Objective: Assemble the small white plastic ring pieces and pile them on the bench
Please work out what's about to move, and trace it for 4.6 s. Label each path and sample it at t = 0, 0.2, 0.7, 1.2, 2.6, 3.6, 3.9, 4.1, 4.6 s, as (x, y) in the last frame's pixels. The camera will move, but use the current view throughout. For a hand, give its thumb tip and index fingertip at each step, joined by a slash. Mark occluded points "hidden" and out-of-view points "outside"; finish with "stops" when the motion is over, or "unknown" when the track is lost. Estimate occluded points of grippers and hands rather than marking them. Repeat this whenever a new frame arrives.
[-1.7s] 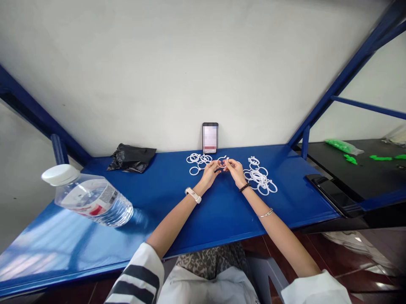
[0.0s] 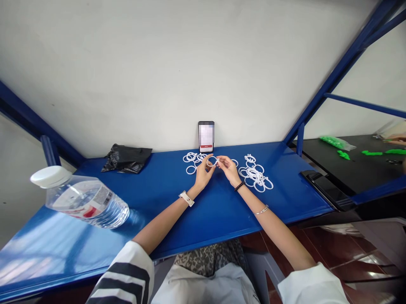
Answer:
left hand: (217, 165)/(214, 155) (216, 165)/(213, 153) (217, 165)/(215, 160) (213, 160)/(214, 165) (215, 163)/(213, 163) (218, 165)/(210, 155) (217, 165)/(209, 153) (217, 165)/(209, 153) (215, 161)/(210, 157)
right hand: (218, 161)/(217, 158) (217, 162)/(217, 159) (216, 163)/(217, 160) (217, 162)/(218, 161) (225, 156)/(215, 159) (219, 157)/(216, 156) stops

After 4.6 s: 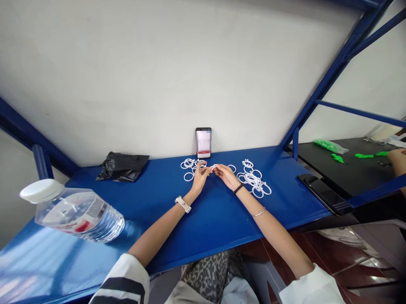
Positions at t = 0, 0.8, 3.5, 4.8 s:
left hand: (213, 167)/(208, 163) (210, 167)/(207, 175) (209, 165)/(210, 169) (215, 171)/(216, 171)
right hand: (216, 165)/(215, 166) (213, 168)/(215, 171) (211, 160)/(210, 156) (218, 165)/(217, 164)

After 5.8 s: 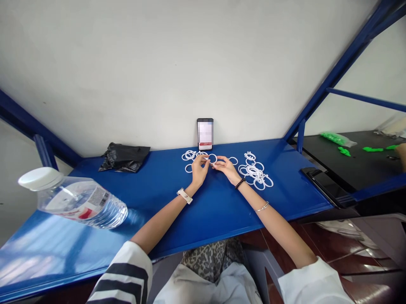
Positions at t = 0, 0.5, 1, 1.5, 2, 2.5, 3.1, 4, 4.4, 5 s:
white plastic ring: (212, 159) (212, 158) (212, 159) (211, 157) (211, 158) (212, 159) (197, 157) (193, 156) (188, 155) hidden
white plastic ring: (233, 160) (233, 160) (233, 160) (233, 160) (233, 160) (233, 160) (233, 160) (229, 162) (224, 162) (219, 161)
left hand: (209, 159)/(209, 157) (209, 159)/(208, 156) (209, 159)/(208, 157) (211, 160)/(211, 157) (214, 162)/(215, 162) (214, 163)/(215, 162) (203, 159)/(203, 160) (198, 153)/(201, 158) (195, 156)/(193, 151) (219, 166)/(214, 157)
right hand: (213, 166)/(216, 159) (212, 167)/(213, 161) (211, 167)/(212, 163) (213, 163)/(214, 160) (217, 160)/(217, 160) (217, 159)/(217, 160) (229, 157)/(225, 155) (226, 163)/(222, 161) (222, 163)/(219, 161) (221, 157)/(221, 155)

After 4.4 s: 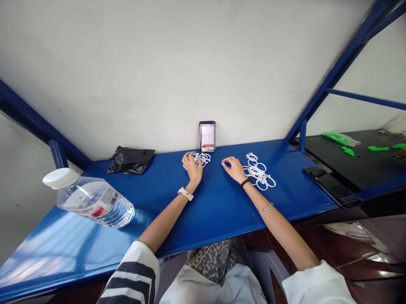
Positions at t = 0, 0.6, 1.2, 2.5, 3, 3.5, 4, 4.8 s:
white plastic ring: (226, 163) (221, 162) (218, 164) (215, 164) (215, 163) (217, 164) (218, 162) (214, 168)
left hand: (198, 157)/(196, 153) (221, 168)/(217, 159) (221, 169)/(218, 160) (219, 166)/(217, 159) (219, 167)/(216, 159) (210, 166)/(216, 162) (214, 165)/(215, 165) (214, 167)/(216, 167)
right hand: (225, 164)/(222, 162) (224, 158)/(223, 157) (220, 161)/(220, 161) (220, 162)/(220, 162) (219, 162)/(219, 161) (219, 164)/(220, 162) (223, 162)/(224, 159) (226, 294)/(217, 287)

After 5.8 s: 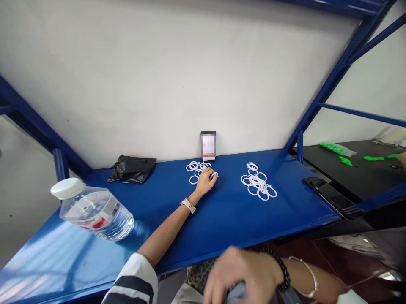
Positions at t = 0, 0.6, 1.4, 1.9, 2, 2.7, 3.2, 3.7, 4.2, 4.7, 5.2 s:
left hand: (216, 173)/(215, 178) (212, 167)/(214, 175) (219, 174)/(216, 165) (224, 180)/(221, 174) (223, 178)/(221, 174) (218, 175)/(220, 172) (217, 180)/(220, 179) (217, 181)/(219, 181) (219, 179)/(218, 183) (211, 167)/(211, 173) (212, 167)/(213, 169)
right hand: (213, 280)/(214, 282) (216, 171)/(215, 176) (219, 169)/(219, 177) (218, 170)/(221, 178) (219, 169)/(221, 178) (224, 165)/(226, 179) (220, 168)/(220, 178) (219, 171)/(217, 172) (219, 171)/(215, 171) (216, 174)/(213, 173) (218, 172)/(215, 175)

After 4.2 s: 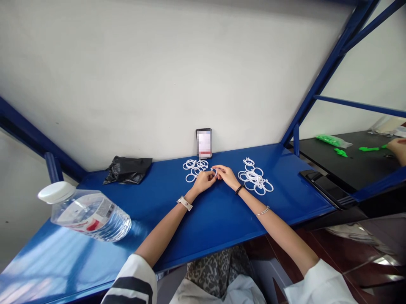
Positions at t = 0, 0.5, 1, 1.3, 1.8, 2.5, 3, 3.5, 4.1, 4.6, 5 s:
left hand: (216, 176)/(216, 180) (208, 165)/(209, 170) (208, 165)/(210, 166) (214, 168)/(214, 167) (214, 168)/(212, 171) (209, 164)/(211, 172) (211, 165)/(211, 174) (213, 167)/(211, 175) (210, 165)/(209, 176) (214, 169)/(212, 177) (213, 169)/(211, 178)
right hand: (216, 168)/(212, 168) (213, 172)/(211, 171) (215, 169)/(212, 172) (216, 168)/(214, 174) (216, 169)/(214, 174) (213, 170)/(212, 167) (214, 168)/(215, 172) (214, 168)/(213, 169) (213, 170)/(213, 173) (215, 167)/(216, 175) (214, 168)/(216, 176)

